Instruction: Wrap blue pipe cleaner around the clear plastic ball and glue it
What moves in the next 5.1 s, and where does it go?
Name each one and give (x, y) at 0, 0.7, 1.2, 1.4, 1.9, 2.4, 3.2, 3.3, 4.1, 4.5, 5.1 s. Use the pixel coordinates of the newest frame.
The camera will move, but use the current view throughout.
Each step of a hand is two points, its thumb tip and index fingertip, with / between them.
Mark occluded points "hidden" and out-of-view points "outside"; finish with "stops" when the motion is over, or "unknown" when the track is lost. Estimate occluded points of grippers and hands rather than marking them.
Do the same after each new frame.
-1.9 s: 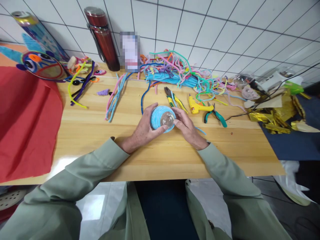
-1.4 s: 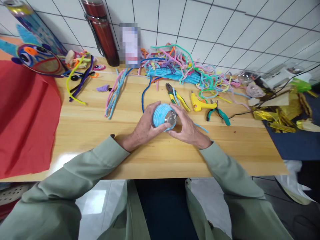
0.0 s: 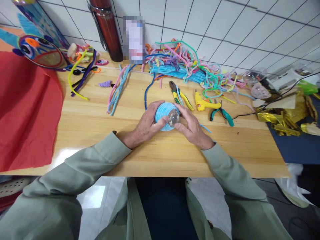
left hand: (168, 119)/(167, 103) (173, 123)/(170, 109) (174, 125)/(172, 110) (173, 125)/(172, 110) (174, 126)/(172, 111) (174, 126)/(172, 110) (171, 123)/(169, 108) stops
right hand: (173, 125)/(172, 104) (177, 121)/(174, 117) (177, 122)/(173, 118) (177, 123)/(172, 115) (177, 123)/(172, 117) (176, 122)/(172, 117) (169, 135)/(172, 106) (169, 134)/(172, 106) (164, 136)/(171, 104) stops

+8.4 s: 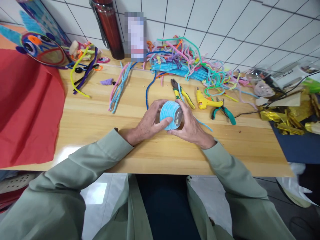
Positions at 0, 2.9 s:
left hand: (171, 121)/(170, 103) (163, 94)/(163, 87)
right hand: (166, 133)/(176, 98) (135, 173)/(133, 163)

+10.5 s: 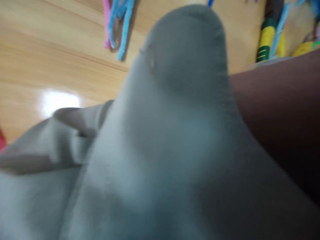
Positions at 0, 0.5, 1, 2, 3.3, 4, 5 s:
clear plastic ball wrapped in blue pipe cleaner: hidden (301, 117) (301, 117) (262, 93) (253, 104) (262, 91) (253, 93)

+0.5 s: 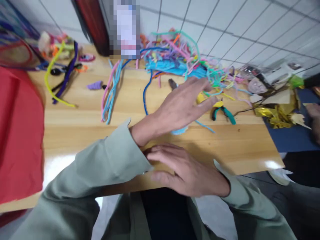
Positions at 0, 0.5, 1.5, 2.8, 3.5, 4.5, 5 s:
clear plastic ball wrapped in blue pipe cleaner: (179, 129) (179, 129) (172, 119) (173, 125) (175, 118) (173, 120) (177, 122)
left hand: (221, 98)/(215, 92) (220, 189)/(235, 165) (176, 120)/(168, 105) (171, 115)/(168, 109) (179, 118)/(168, 105) (177, 118)/(169, 105) (181, 122)/(175, 108)
right hand: (146, 179)/(142, 164) (196, 166)/(187, 163) (186, 129)/(184, 114) (182, 134)/(186, 112) (183, 132)/(188, 108) (201, 133)/(200, 135) (200, 134)/(198, 136)

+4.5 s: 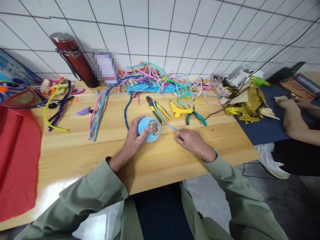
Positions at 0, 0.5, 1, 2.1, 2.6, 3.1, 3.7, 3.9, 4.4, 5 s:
clear plastic ball wrapped in blue pipe cleaner: (150, 129) (152, 131) (148, 132) (148, 131) (146, 130) (146, 130) (149, 135) (143, 137) stops
left hand: (148, 128)/(144, 118) (152, 130)/(148, 120) (147, 131)/(144, 121) (146, 132)/(143, 120) (152, 136)/(142, 117) (149, 133)/(140, 118) (152, 138)/(144, 121) (146, 140)/(139, 124) (147, 142)/(139, 123) (149, 144)/(141, 124)
right hand: (178, 138)/(178, 139) (178, 138)/(177, 140) (198, 104)/(197, 102) (159, 131)/(159, 114) (149, 141)/(150, 117) (152, 135)/(152, 115) (189, 105)/(188, 102) (177, 107)/(175, 102) (188, 110)/(183, 105) (182, 110)/(179, 103)

